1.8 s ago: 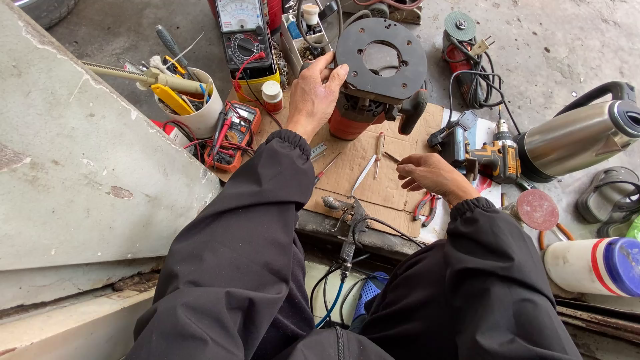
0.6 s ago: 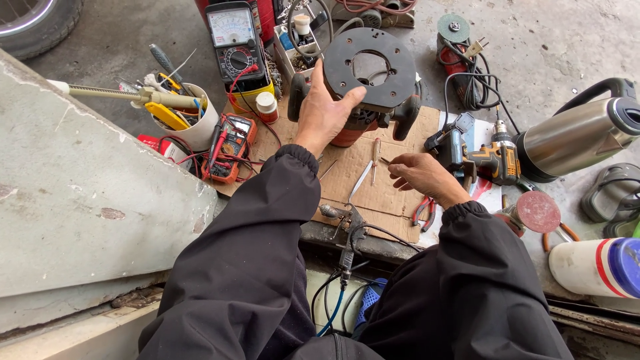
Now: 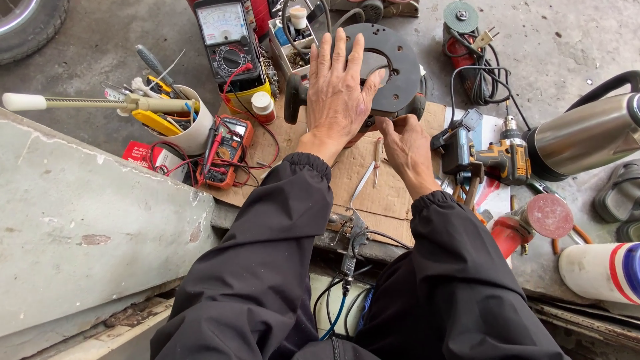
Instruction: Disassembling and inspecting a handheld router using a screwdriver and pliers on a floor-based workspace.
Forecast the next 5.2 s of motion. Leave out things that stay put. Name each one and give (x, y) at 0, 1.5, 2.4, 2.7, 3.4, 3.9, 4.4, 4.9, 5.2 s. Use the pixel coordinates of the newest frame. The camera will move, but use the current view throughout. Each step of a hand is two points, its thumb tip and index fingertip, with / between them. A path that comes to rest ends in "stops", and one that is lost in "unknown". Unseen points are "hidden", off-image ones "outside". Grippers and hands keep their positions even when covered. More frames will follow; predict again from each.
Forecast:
red plunge router with black base: (372, 85) (376, 80) (373, 82) (374, 81) (381, 80) (385, 86) stops
black plastic lock lever: (370, 122) (386, 122) hidden hidden (384, 117) (389, 121) (383, 121) (387, 123) (391, 121)
left hand: (383, 73)/(359, 37) (394, 101)/(362, 34) (395, 99)/(364, 39) (395, 99)/(364, 39) (393, 87)/(368, 36) (420, 57)/(401, 12) (430, 69)/(409, 21) (430, 71)/(412, 24) (433, 70)/(415, 22)
right hand: (381, 118)/(391, 128) (401, 120)/(386, 131) (381, 124)/(389, 113) (384, 122)/(387, 107) (386, 139)/(395, 144) (407, 113)/(397, 129) (400, 125)/(381, 135) (401, 125)/(388, 136) (398, 122)/(398, 130)

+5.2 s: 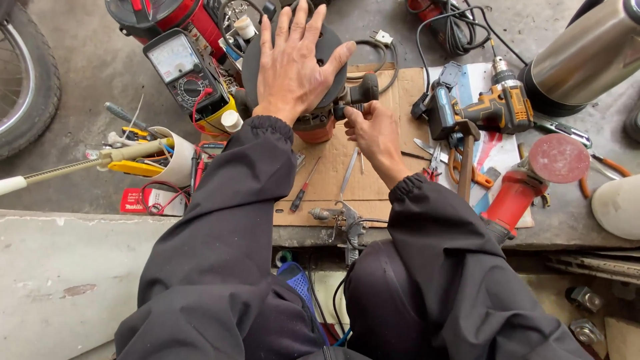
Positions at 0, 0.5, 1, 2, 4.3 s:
red plunge router with black base: (310, 85) (309, 87) (303, 96) (282, 117) (294, 89)
left hand: (352, 50)/(320, 6) (354, 45)/(322, 4) (339, 58)/(308, 10) (247, 104)/(228, 79) (251, 27)/(253, 28)
right hand: (348, 111)/(352, 118) (338, 114)/(338, 109) (361, 124)/(371, 114) (323, 143)/(345, 141) unknown

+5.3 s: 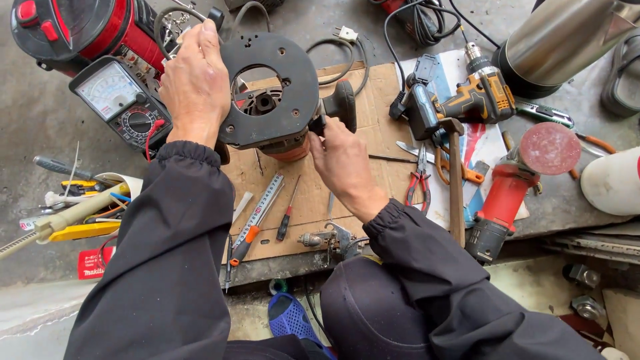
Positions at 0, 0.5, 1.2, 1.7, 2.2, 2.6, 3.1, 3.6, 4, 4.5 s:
red plunge router with black base: (274, 100) (271, 100) (270, 119) (263, 120) (273, 122) (270, 106) (264, 103) (269, 106) (264, 119) (264, 119)
black plastic lock lever: (317, 124) (315, 132) (312, 144) (312, 144) (312, 144) (312, 126) (311, 131) (318, 143) stops
left hand: (207, 30)/(210, 32) (215, 28)/(212, 31) (280, 154)/(255, 114) (268, 146)/(242, 113) (272, 76)/(240, 33) (303, 65)/(258, 21) (297, 66)/(254, 22) (293, 53)/(251, 14) (180, 110)/(189, 123) (282, 218)/(273, 210)
right hand: (313, 135)/(321, 132) (312, 141)/(322, 127) (392, 158)/(399, 129) (409, 170)/(412, 146) (351, 168)/(364, 159) (300, 130)/(322, 137) (328, 125)/(307, 137) (349, 183)/(339, 188) (425, 187)/(414, 192) (448, 206)/(438, 182)

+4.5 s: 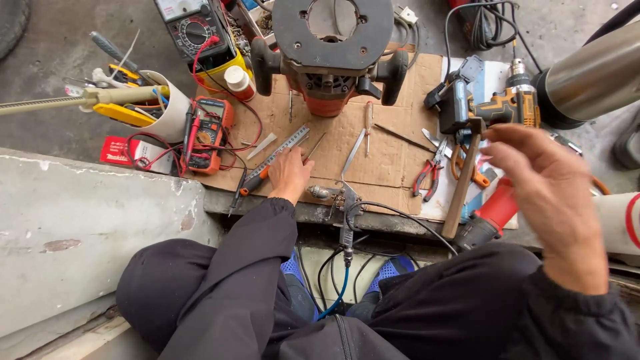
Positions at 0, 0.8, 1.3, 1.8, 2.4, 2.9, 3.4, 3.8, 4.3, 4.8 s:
orange and black screwdriver: (260, 176) (276, 162) (345, 174) (382, 168) (377, 165) (374, 165) (371, 162) (370, 161) (372, 164) (376, 150)
left hand: (309, 161)/(301, 153) (274, 174)/(272, 165) (357, 187)/(342, 176) (371, 115)/(368, 105) (370, 114)/(366, 101) (368, 114)/(363, 100) (368, 112)/(363, 101) (367, 100)/(366, 103) (374, 82)/(378, 96) (376, 80)/(379, 95)
right hand: (493, 150)/(488, 130) (384, 189)/(388, 169) (355, 208)/(359, 188) (375, 186)/(382, 163) (370, 185)/(376, 162) (369, 180)/(370, 159) (366, 167)/(357, 161) (372, 162)/(359, 157) (379, 156)/(363, 146) (365, 156)/(373, 145)

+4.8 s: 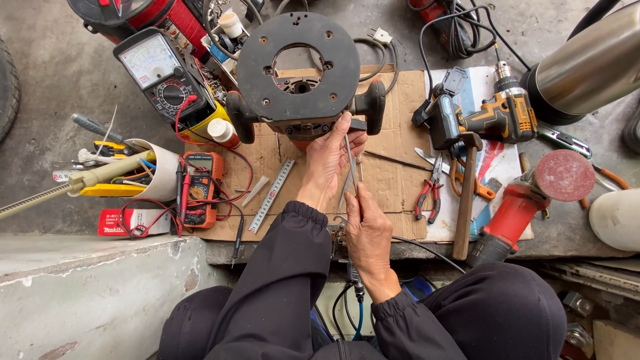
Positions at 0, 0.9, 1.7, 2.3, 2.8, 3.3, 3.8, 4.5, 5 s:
orange and black screwdriver: (356, 190) (357, 208) (350, 208) (361, 206) (360, 205) (362, 195) (360, 206) (370, 202) (390, 199)
left hand: (347, 118)/(354, 128) (355, 156)/(354, 159) (345, 152)/(355, 153) (350, 143)/(361, 145) (347, 145)/(357, 142) (347, 132)/(340, 138) (346, 133)/(340, 139) (347, 134)/(341, 139) (345, 141)/(351, 143)
right hand: (346, 197)/(353, 182) (351, 187)/(341, 186) (345, 181)/(336, 184) (344, 178)/(344, 184) (346, 177)/(346, 182) (343, 179)/(358, 186) (346, 167)/(348, 170) (350, 174)/(363, 180) (379, 175)/(388, 178)

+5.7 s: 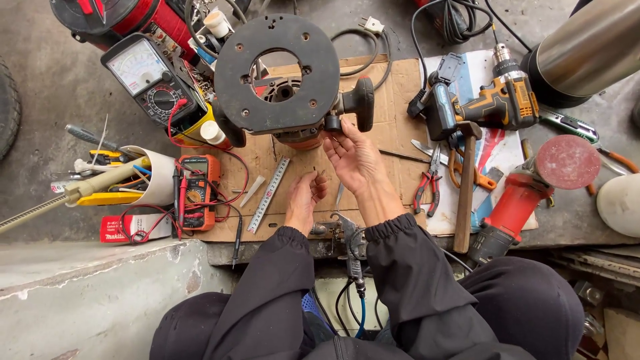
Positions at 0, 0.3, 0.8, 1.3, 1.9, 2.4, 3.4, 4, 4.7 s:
black plastic lock lever: (333, 124) (335, 127) (333, 135) (338, 140) (392, 151) (423, 140) (417, 132) stops
small screw: (316, 171) (321, 174) (322, 175) (321, 174) (373, 133) (395, 123) (394, 119) stops
left hand: (314, 170)/(315, 173) (315, 176)/(316, 179) (324, 183)/(324, 186) (322, 183)/(323, 186) (328, 153)/(325, 151) (331, 121)/(336, 119) stops
right hand: (344, 118)/(341, 122) (346, 119)/(343, 123) (342, 122)/(340, 123) (337, 122)/(336, 122) (380, 129)/(388, 128) (407, 120)/(416, 119) (403, 114)/(414, 112) stops

